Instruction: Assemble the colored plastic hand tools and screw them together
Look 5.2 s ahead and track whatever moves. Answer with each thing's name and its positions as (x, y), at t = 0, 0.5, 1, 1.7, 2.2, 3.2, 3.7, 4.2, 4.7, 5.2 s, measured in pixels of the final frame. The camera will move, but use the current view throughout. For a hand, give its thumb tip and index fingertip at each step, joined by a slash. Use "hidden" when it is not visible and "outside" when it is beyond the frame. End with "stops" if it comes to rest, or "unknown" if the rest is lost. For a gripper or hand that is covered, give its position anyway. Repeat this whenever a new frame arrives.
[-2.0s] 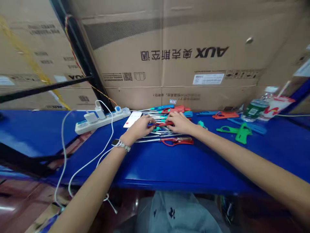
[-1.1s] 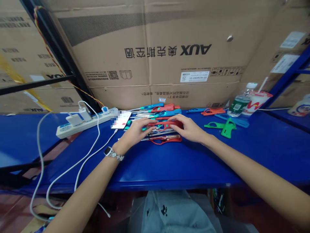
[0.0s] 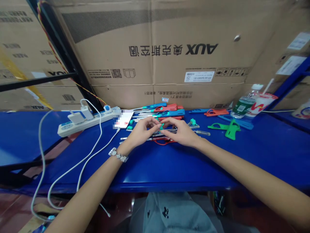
small teal trigger piece: (161, 127) (163, 133) (165, 132) (161, 130) (162, 133) (162, 140) stops
left hand: (161, 125)/(159, 126) (161, 134)/(166, 131) (166, 136)/(162, 138) (166, 138)/(162, 131) (161, 137)/(165, 134) (158, 138)/(163, 139) (158, 138)/(162, 139) (158, 139)/(160, 140) (160, 138)/(162, 140) (161, 143)/(160, 141)
right hand: (162, 131)/(160, 126) (164, 131)/(162, 126) (164, 129)/(164, 130) (160, 135)/(163, 133) (161, 136)/(165, 131) (167, 138)/(165, 135) stops

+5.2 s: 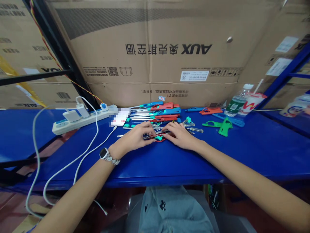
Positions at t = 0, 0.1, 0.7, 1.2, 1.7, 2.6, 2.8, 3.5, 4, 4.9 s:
red lighter body with metal tube: (160, 139) (161, 139) (159, 139) (158, 138) (158, 138) (158, 137) (158, 137) (167, 134) (166, 135) (160, 137)
red plastic shell half: hidden hidden hidden hidden hidden hidden hidden (163, 119) (161, 120) (161, 134)
left hand: (157, 140)/(156, 138) (156, 143)/(157, 142) (156, 141)/(157, 144) (156, 140)/(156, 143) (156, 140)/(156, 144) (155, 139)/(155, 143) (158, 141)/(160, 133) (160, 141)/(161, 127) (155, 130)/(156, 116) (146, 129)/(151, 131)
right hand: (163, 135)/(162, 133) (164, 134)/(162, 132) (159, 137)/(159, 137) (159, 137)/(160, 137) (160, 135)/(160, 137) (159, 140)/(158, 136) (158, 144)/(157, 135) (165, 120)/(164, 120) (168, 124)/(160, 122) (163, 140)/(157, 133)

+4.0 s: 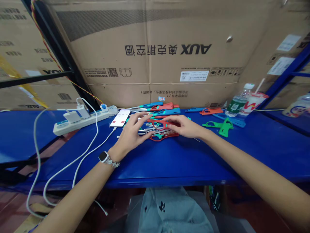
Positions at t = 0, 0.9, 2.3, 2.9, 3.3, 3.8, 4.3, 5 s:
red lighter body with metal tube: (165, 136) (159, 138) (163, 141) (166, 140) (157, 140) (162, 132) (158, 138) (111, 161)
red plastic shell half: (160, 121) (160, 135) (163, 140) (166, 140) (157, 139) (162, 132) (158, 138) (110, 161)
small teal trigger piece: (158, 136) (158, 137) (160, 141) (160, 141) (160, 141) (165, 131) hidden hidden
left hand: (154, 131)/(155, 117) (145, 130)/(150, 132) (163, 147)/(160, 139) (163, 146)/(163, 140) (161, 146)/(161, 128) (163, 122)/(161, 131) (157, 109)/(155, 119) (136, 130)/(133, 137)
right hand: (167, 125)/(159, 123) (162, 141)/(157, 134) (167, 145)/(164, 140) (170, 144)/(169, 140) (161, 145)/(159, 137) (166, 136)/(165, 133) (161, 134)/(161, 136) (140, 125)/(143, 126)

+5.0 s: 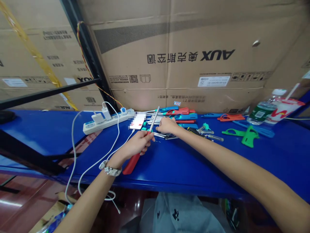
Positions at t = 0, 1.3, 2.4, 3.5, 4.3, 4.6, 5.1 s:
red lighter body with metal tube: (133, 161) (169, 133) (175, 135) (176, 132) (183, 132) (188, 112) (181, 110)
red plastic shell half: (133, 161) (169, 133) (175, 135) (176, 132) (183, 132) (188, 112) (181, 110)
small teal trigger piece: hidden hidden hidden hidden (179, 129) (185, 111) hidden
small teal collar cap: hidden (199, 119) (180, 133) (181, 130) (173, 120) (174, 107) (170, 110)
left hand: (155, 133)/(153, 140) (173, 134)/(169, 139) (175, 137)/(174, 131) (178, 135)/(181, 127) (172, 108)/(176, 118) (174, 105)/(175, 115) (170, 116)/(171, 110)
right hand: (156, 128)/(160, 129) (198, 116)/(197, 117) (178, 128)/(185, 132) (178, 130)/(183, 130) (181, 135)/(177, 129) (188, 117)/(188, 112) (184, 112)/(179, 108)

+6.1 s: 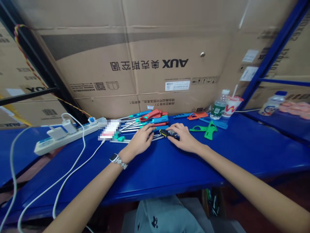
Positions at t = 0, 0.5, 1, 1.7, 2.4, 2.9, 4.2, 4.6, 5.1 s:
green plastic shell half: (199, 129) (198, 128) (197, 125) (155, 151) (154, 152) (152, 153) stops
green plastic shell half: (210, 131) (210, 130) (202, 120) (151, 132) (145, 129) (138, 139) (133, 134) stops
left hand: (153, 133)/(158, 129) (194, 131)/(195, 127) (192, 126)/(195, 121) (147, 157)/(148, 149) (141, 134)/(142, 127) (130, 146)/(132, 136) (135, 140)/(138, 140) (133, 143)/(137, 140) (138, 137)/(137, 136)
right hand: (169, 137)/(165, 132) (202, 133)/(202, 126) (204, 129)/(198, 121) (159, 134)/(155, 133) (155, 128)/(150, 123) (154, 155)/(154, 151) (150, 138)/(150, 136) (149, 138)/(146, 135) (145, 132)/(145, 133)

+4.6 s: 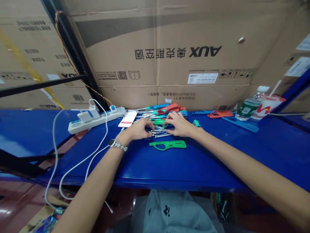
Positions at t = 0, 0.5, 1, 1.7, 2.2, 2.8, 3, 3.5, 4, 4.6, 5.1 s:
small metal igniter part with wire: hidden (156, 124) (160, 120) (159, 121) (160, 122) (161, 122) (161, 121) (162, 122) (163, 122) (165, 121) (172, 127)
left hand: (150, 133)/(154, 131) (155, 128)/(155, 127) (159, 121)/(161, 121) (160, 121)/(160, 122) (163, 123)/(164, 123) (160, 123)/(160, 121) (160, 124)/(167, 118) (159, 122)/(165, 121) (158, 122)/(164, 120) (162, 126)/(169, 118) (163, 121)/(164, 121)
right hand: (165, 130)/(163, 127) (163, 124)/(163, 125) (164, 121)/(161, 123) (163, 123)/(160, 127) (162, 124)/(164, 127) (164, 125)/(163, 126) (164, 125)/(164, 125) (164, 126)/(163, 127) (164, 125)/(163, 127) (162, 120)/(167, 126) (174, 134)/(167, 122)

